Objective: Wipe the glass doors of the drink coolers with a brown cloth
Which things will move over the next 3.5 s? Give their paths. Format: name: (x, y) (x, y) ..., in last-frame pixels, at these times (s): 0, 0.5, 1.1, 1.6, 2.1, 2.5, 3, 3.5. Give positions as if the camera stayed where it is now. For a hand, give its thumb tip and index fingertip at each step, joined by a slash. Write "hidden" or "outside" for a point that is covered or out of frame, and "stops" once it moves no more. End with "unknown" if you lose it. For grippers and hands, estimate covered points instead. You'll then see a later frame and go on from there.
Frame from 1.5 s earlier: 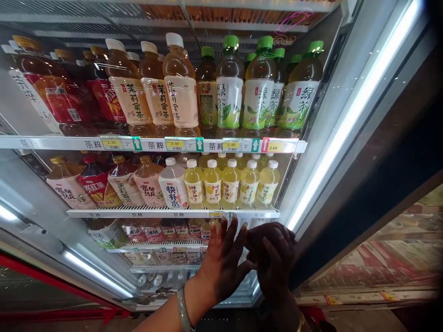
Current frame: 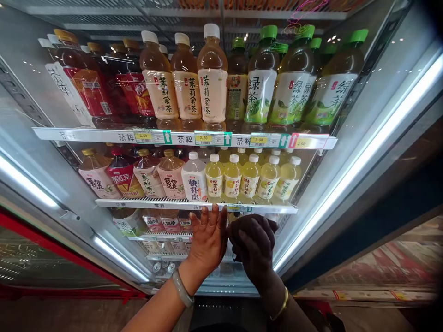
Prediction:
brown cloth: (250, 234) (231, 232) (216, 221) (193, 224) (176, 219) (166, 229) (146, 225) (138, 222)
left hand: (221, 226)/(224, 211) (205, 224)/(203, 210) (189, 226)/(182, 213) (170, 226)/(158, 212) (154, 227)/(138, 213) (145, 230)/(125, 216) (135, 229)/(116, 216) (131, 227)/(108, 214)
right hand: (246, 238)/(244, 234) (229, 238)/(223, 233) (208, 231)/(203, 227) (191, 233)/(180, 229) (174, 230)/(162, 224) (169, 236)/(152, 231) (151, 233)/(132, 226) (140, 232)/(120, 225)

